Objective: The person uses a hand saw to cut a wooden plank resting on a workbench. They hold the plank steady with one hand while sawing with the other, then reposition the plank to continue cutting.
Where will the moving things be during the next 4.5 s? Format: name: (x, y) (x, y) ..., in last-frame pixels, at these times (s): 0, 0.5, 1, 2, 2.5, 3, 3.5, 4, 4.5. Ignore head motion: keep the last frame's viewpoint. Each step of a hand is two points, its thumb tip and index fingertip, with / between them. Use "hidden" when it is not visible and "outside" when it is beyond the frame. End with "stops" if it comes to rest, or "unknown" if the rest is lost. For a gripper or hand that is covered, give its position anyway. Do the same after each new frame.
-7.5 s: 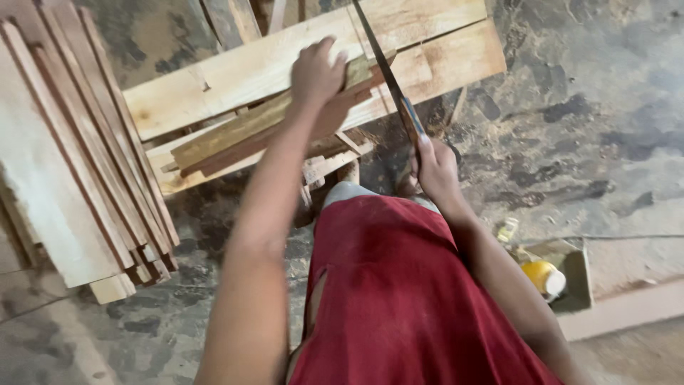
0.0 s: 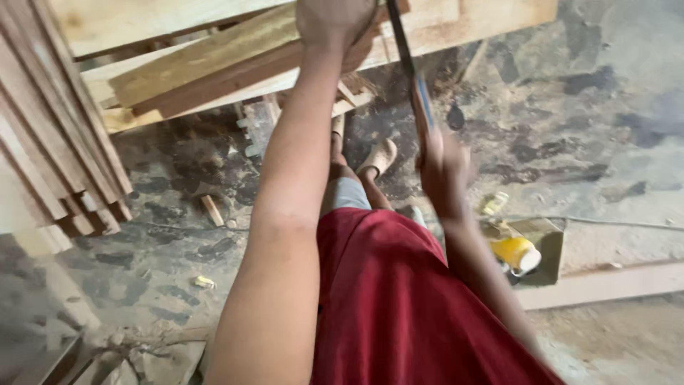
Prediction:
hand saw: (411, 73) (416, 79) (414, 87) (415, 103) (420, 102) (411, 79) (420, 58) (423, 111) (424, 113)
brownish wooden plank with tenon ends: hidden hidden hidden (250, 40) (262, 43) (242, 26) (270, 57) (264, 53) (268, 50)
right hand: (435, 159)/(432, 165) (441, 154)/(426, 164) (441, 164)/(428, 175) (432, 175)/(422, 187) (440, 179)/(428, 187) (430, 141)/(415, 153) (439, 126)/(425, 139) (443, 194)/(439, 193) (445, 182)/(433, 197)

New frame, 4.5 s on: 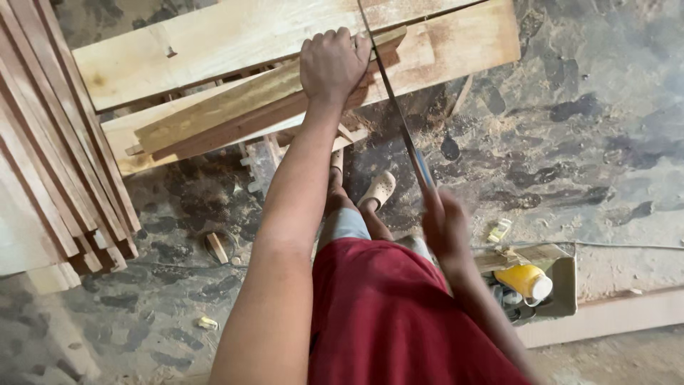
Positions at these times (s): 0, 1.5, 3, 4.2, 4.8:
hand saw: (406, 134) (388, 96) (395, 103) (517, 119) (474, 96)
brownish wooden plank with tenon ends: (262, 98) (258, 96) (254, 76) (285, 92) (267, 68)
left hand: (357, 28)/(345, 49) (357, 30)/(341, 46) (358, 21)/(343, 34) (345, 32)/(337, 34) (302, 75)/(254, 30)
right hand: (436, 194)/(428, 210) (420, 168)/(412, 186) (422, 164)/(417, 181) (525, 196)/(511, 204) (506, 155)/(490, 171)

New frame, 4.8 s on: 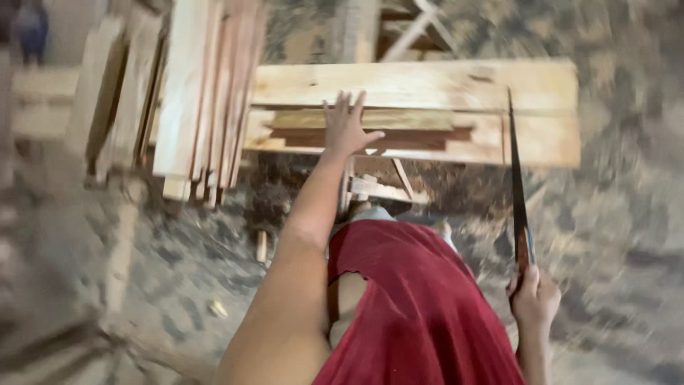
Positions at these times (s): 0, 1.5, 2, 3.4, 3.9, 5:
hand saw: (518, 203) (463, 198) (523, 186) (371, 133) (379, 107) (633, 254)
brownish wooden plank with tenon ends: (361, 122) (300, 136) stops
pale wooden plank with tenon ends: (133, 94) (133, 94) (133, 94) (118, 94) (100, 133) (509, 204)
small wood offcut: (481, 75) (481, 75) (443, 92) hidden hidden hidden
left hand: (384, 138)/(364, 96) (317, 64)/(311, 50) (437, 95)/(442, 87) (165, 134)/(125, 119) (183, 181)/(152, 166) (456, 221)/(480, 171)
right hand: (534, 264)/(516, 276) (458, 267)/(442, 267) (518, 257)/(495, 260) (383, 178)/(383, 190) (352, 186)/(353, 196) (609, 318)/(578, 314)

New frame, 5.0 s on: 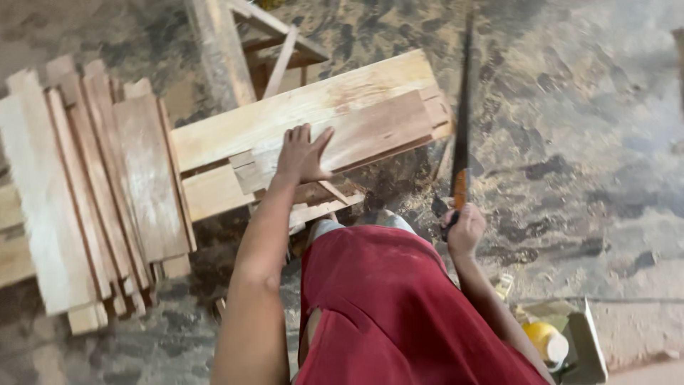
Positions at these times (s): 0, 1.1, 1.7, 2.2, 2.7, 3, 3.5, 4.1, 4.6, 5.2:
hand saw: (462, 144) (430, 142) (430, 144) (434, 139) (418, 144) (425, 160) (427, 175) (423, 164) (420, 193) (433, 192)
pale wooden plank with tenon ends: (344, 139) (320, 151) (331, 143) (322, 141) (322, 138) (312, 141) (311, 149) (313, 150) stops
left hand: (332, 180)/(330, 129) (311, 181)/(297, 145) (355, 157)/(343, 108) (387, 134)/(376, 120) (402, 138)/(386, 110) (400, 135)/(378, 124) (397, 136)/(382, 115) (393, 139)/(379, 120) (389, 130)/(375, 122) (394, 146)/(376, 125)
right hand: (469, 201)/(452, 210) (437, 210)/(423, 225) (459, 192)/(449, 210) (460, 189)/(453, 208) (445, 191)/(438, 212) (456, 213)/(447, 235) (459, 224)/(451, 241) (452, 215)/(443, 213) (458, 253)/(447, 263) (468, 257)/(454, 271)

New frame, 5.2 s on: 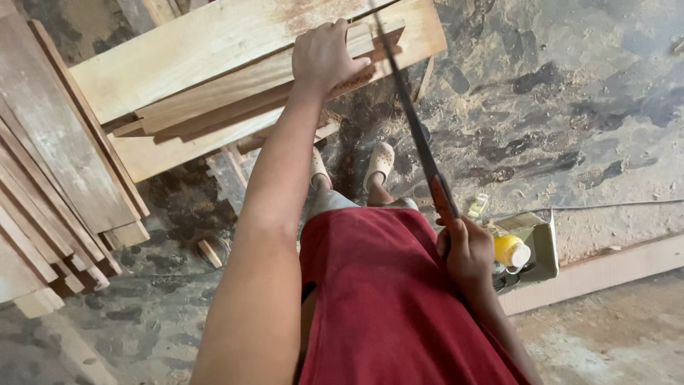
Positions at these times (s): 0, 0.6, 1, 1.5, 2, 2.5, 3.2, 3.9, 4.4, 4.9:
hand saw: (417, 128) (409, 138) (408, 138) (403, 123) (406, 122) (402, 110) (406, 130) (398, 117) (383, 89) (385, 83)
left hand: (368, 59)/(341, 28) (369, 38)/(340, 56) (369, 37)/(340, 53) (367, 34)/(345, 32) (369, 35)/(342, 28) (372, 33)/(345, 31) (367, 31)/(339, 23) (365, 35)/(336, 41) (362, 33)/(332, 38) (364, 34)/(334, 50)
right hand: (457, 212)/(440, 225) (440, 205)/(428, 215) (437, 207)/(425, 216) (431, 180)/(423, 207) (433, 184)/(425, 206) (430, 169)/(417, 185) (437, 208)/(423, 219) (424, 182)/(421, 196) (430, 163)/(419, 171) (414, 144)/(408, 165)

